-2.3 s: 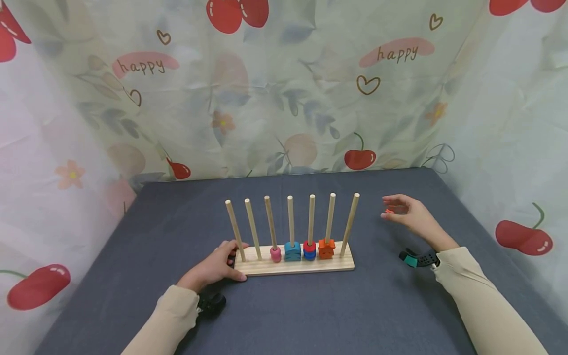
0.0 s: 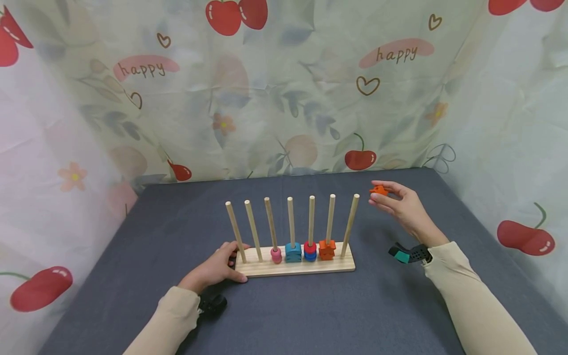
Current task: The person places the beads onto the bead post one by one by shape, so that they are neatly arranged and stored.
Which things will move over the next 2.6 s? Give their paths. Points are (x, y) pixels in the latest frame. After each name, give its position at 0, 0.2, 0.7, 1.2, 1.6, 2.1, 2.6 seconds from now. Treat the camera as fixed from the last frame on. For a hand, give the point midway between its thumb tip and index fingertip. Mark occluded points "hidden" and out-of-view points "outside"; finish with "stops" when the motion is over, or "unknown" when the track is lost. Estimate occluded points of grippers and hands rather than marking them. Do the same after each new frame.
orange star-shaped bead: (379, 190) (378, 187) (373, 177) (360, 175) (343, 181) (335, 190) (332, 203)
right hand: (367, 189) (369, 184) (366, 176) (352, 175) (341, 183) (330, 193) (326, 204)

